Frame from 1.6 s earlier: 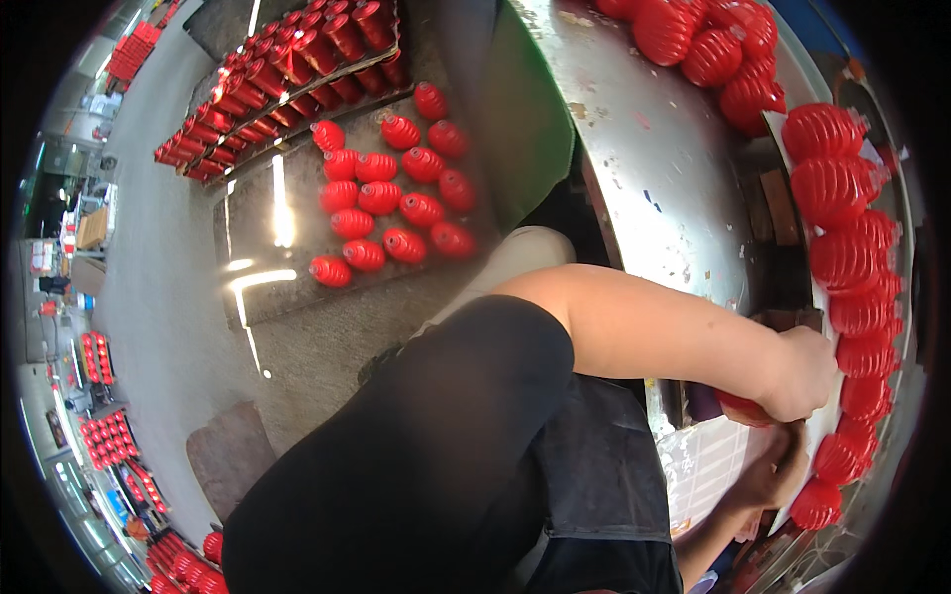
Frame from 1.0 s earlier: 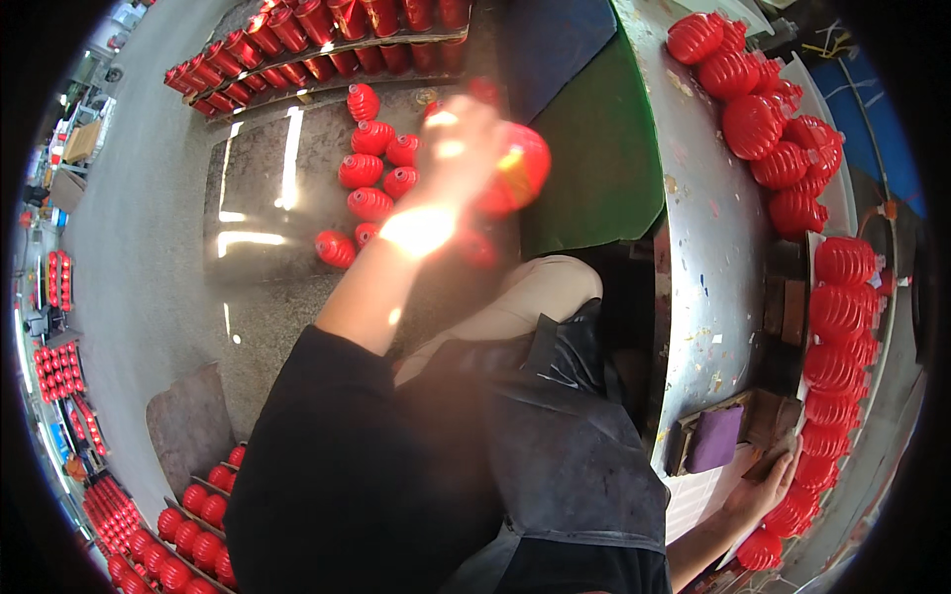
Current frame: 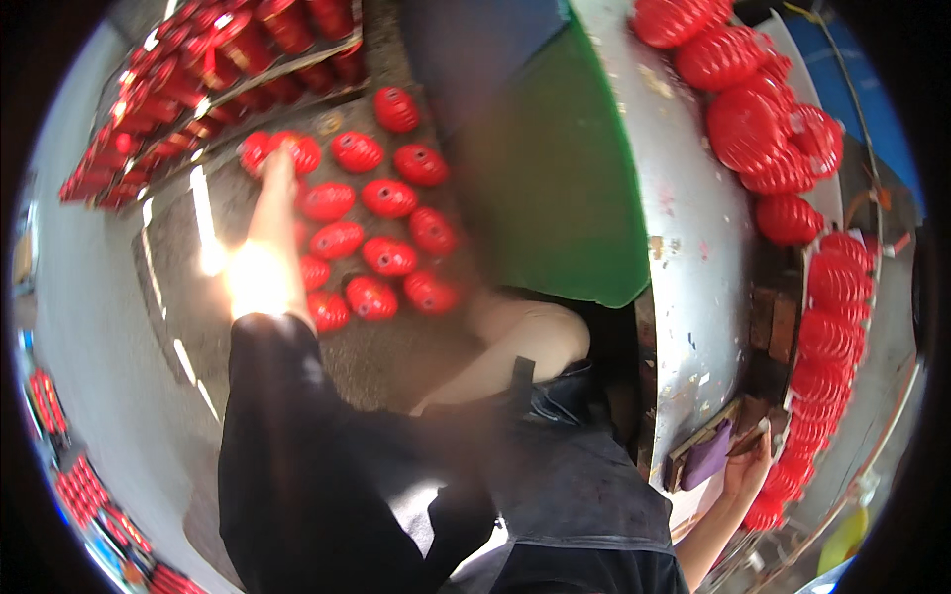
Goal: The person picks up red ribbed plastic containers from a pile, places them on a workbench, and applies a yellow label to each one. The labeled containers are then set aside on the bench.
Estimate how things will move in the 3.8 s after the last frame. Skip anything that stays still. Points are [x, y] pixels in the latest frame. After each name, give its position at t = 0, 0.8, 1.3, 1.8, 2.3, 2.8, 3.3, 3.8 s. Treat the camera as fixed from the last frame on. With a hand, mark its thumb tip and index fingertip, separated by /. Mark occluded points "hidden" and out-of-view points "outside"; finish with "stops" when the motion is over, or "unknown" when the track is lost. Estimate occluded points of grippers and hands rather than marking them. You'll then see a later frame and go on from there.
small brown scraper: [746, 440] [733, 444] [705, 304] [701, 284] stops
left hand: [287, 139]/[282, 144] [309, 148]/[307, 150] [389, 349]/[380, 329] [405, 427]/[356, 428] [383, 406]/[379, 401] [378, 413]/[395, 405] [314, 381]/[301, 366] [404, 197]/[383, 196]
right hand: [765, 437]/[766, 419] [750, 444]/[752, 425] [721, 305]/[714, 277] [624, 274]/[641, 217] [628, 248]/[654, 194] [644, 237]/[666, 188] [654, 246]/[675, 205] [660, 278]/[681, 240]

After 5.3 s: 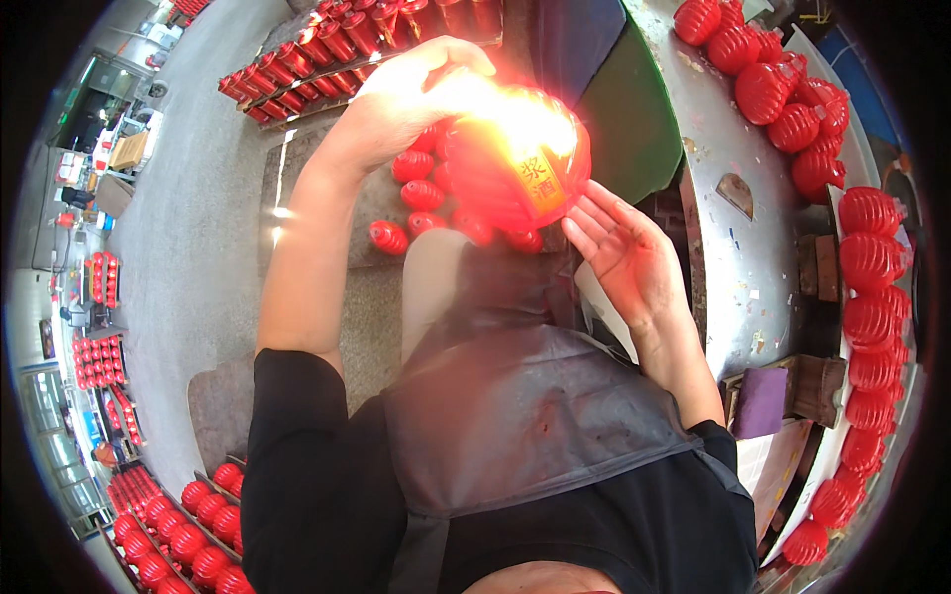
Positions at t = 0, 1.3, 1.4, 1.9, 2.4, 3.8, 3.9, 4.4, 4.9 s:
red ribbed plastic bottle: [517, 160] [471, 140] [471, 136] [477, 125] [494, 122] [503, 153] stops
left hand: [473, 91]/[485, 73] [463, 71]/[469, 62] [459, 69]/[464, 62] [458, 73]/[464, 72] [468, 84]/[471, 80] [503, 157]/[494, 151] [503, 160]/[495, 154] [500, 128]/[484, 108] [494, 109]/[491, 102]
right hand: [618, 196]/[580, 181] [556, 164]/[533, 163] [551, 157]/[529, 158] [542, 140]/[524, 145] [550, 132]/[538, 136] [539, 136]/[542, 121] [534, 117]/[538, 99] [528, 96]/[529, 90] [539, 87]/[542, 84]

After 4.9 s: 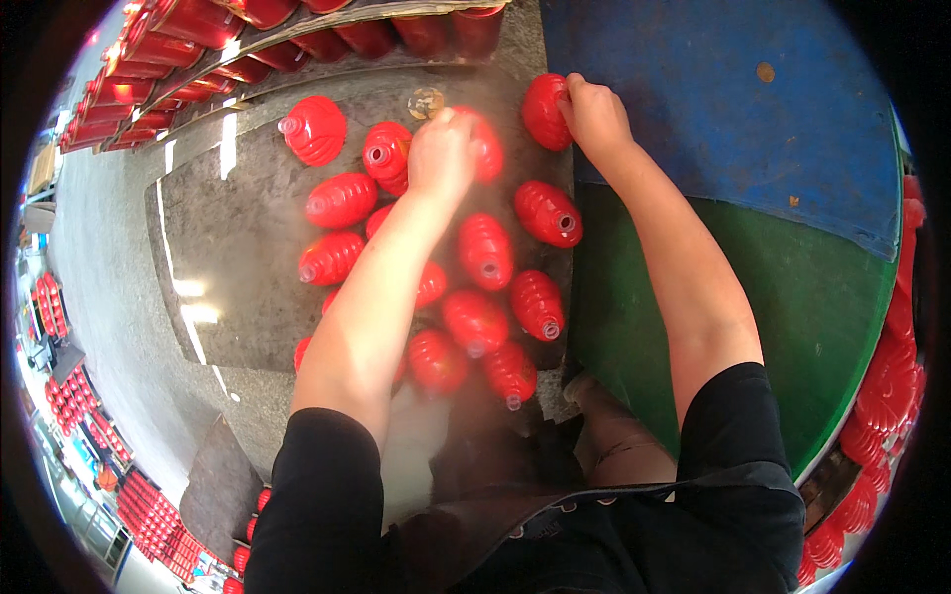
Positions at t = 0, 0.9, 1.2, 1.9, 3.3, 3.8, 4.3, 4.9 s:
red ribbed plastic bottle: [388, 154] [388, 154] [395, 158] [424, 102] stops
red ribbed plastic bottle: [474, 144] [487, 107] stops
red ribbed plastic bottle: [314, 129] [314, 129] [314, 129] [314, 129] [369, 113] [361, 117] stops
red ribbed plastic bottle: [340, 199] [340, 199] [340, 199] [340, 199] [340, 199] [339, 201] [300, 148] [304, 133]
left hand: [475, 144]/[471, 128] [441, 127]/[429, 92] [389, 157]/[386, 139] [420, 90]/[421, 72] [363, 96]/[353, 88] [341, 193]/[318, 186] [300, 144]/[300, 133] [296, 121]/[297, 104]
right hand: [566, 98]/[573, 93] [553, 98]/[571, 80] [564, 168]/[573, 141] [562, 277]/[562, 253] [552, 302]/[550, 286] [551, 292]/[547, 277] [549, 307]/[546, 293] [542, 305]/[539, 292]

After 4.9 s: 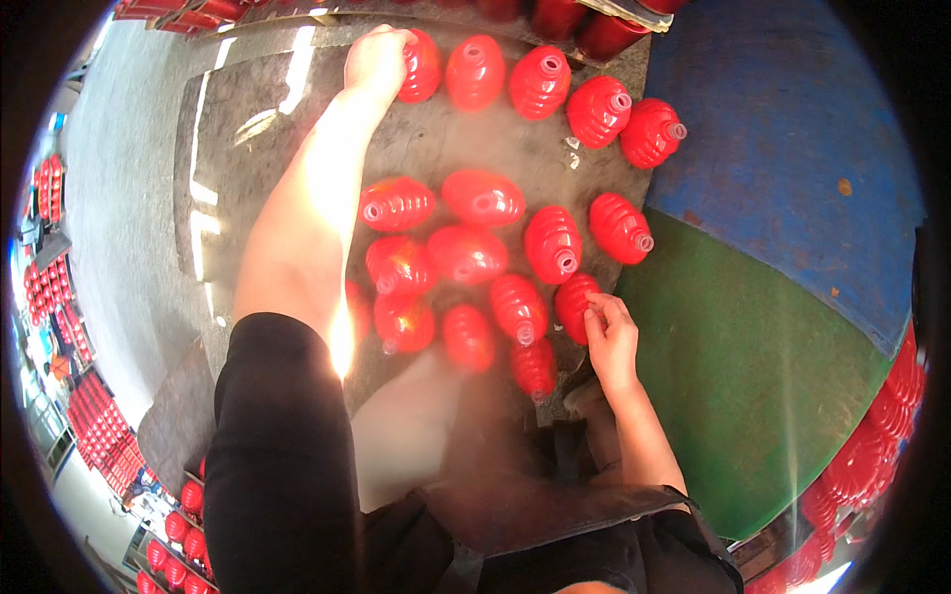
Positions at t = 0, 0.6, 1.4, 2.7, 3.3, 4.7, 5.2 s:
red ribbed plastic bottle: [397, 203] [398, 211] outside outside outside [337, 89] [356, 70]
left hand: [401, 51]/[408, 35] [388, 199]/[367, 196] [389, 465]/[389, 449] unknown
right hand: [591, 311]/[592, 297] [579, 314]/[577, 299] [665, 525]/[615, 435] outside [706, 593]/[705, 569] [557, 413]/[561, 393] [558, 412]/[562, 393]

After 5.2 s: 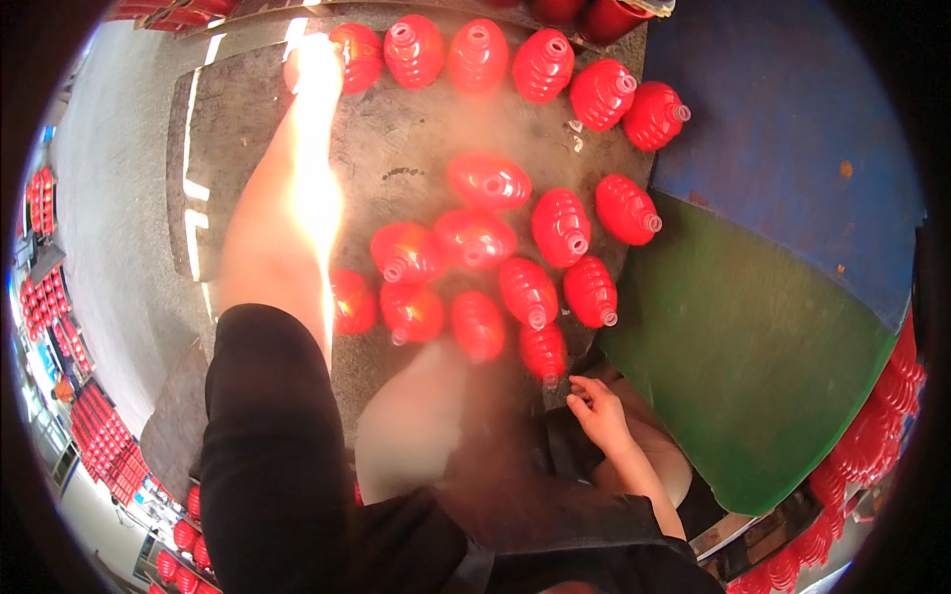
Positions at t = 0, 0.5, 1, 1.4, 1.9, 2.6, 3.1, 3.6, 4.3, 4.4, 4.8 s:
red ribbed plastic bottle: [560, 227] [560, 227] [556, 217] [526, 166] [530, 170] [530, 169] [531, 169] [452, 144] [405, 126] stops
red ribbed plastic bottle: [489, 181] [489, 181] [480, 170] [368, 137] [295, 108] [303, 68] stops
red ribbed plastic bottle: [407, 251] [407, 251] [407, 251] [407, 251] [407, 251] [407, 251] [404, 251] [346, 177] [341, 132] stops
left hand: [339, 43]/[327, 45] [460, 163]/[462, 132] [463, 174]/[460, 157] [352, 135]/[336, 141] [277, 97]/[270, 108] [279, 50]/[268, 55] [419, 282]/[397, 261] [357, 187]/[351, 177] [338, 128]/[339, 120] [340, 128]/[340, 120] [336, 136]/[335, 124]
right hand: [570, 398]/[573, 378] [625, 270]/[630, 250] [571, 227]/[576, 223] [538, 181]/[544, 167] [543, 187]/[545, 167] [542, 187]/[543, 166] [545, 185]/[546, 165] [467, 157]/[472, 146] [408, 151]/[412, 128] [419, 167]/[422, 136] [478, 264]/[485, 247]

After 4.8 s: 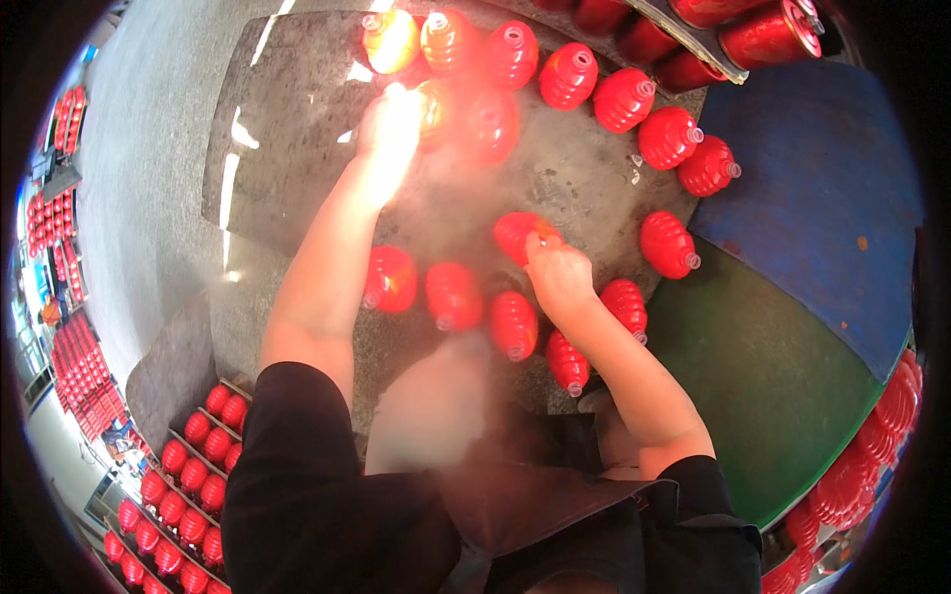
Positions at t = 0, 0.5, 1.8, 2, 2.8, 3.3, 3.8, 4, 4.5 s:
red ribbed plastic bottle: [525, 239] [551, 170] [551, 145] stops
red ribbed plastic bottle: [389, 278] [389, 278] [367, 107] [374, 104] [377, 113] stops
red ribbed plastic bottle: [667, 244] [667, 244] [667, 244] [667, 244] [674, 250] [665, 331] [629, 391] [627, 396] [619, 371]
left hand: [413, 115]/[414, 103] [396, 180]/[385, 149] [348, 108]/[354, 100] [364, 99]/[359, 71] [563, 301]/[561, 291] [567, 274]/[560, 249] [607, 427]/[626, 313] [609, 453]/[636, 332] [598, 410]/[600, 295]
right hand: [527, 267]/[537, 253] [556, 178]/[578, 180] [677, 285]/[703, 260] [694, 278]/[716, 259] [672, 283]/[684, 282] [653, 403]/[679, 408] [655, 424]/[680, 442] [653, 416]/[678, 433] [649, 407]/[678, 418]

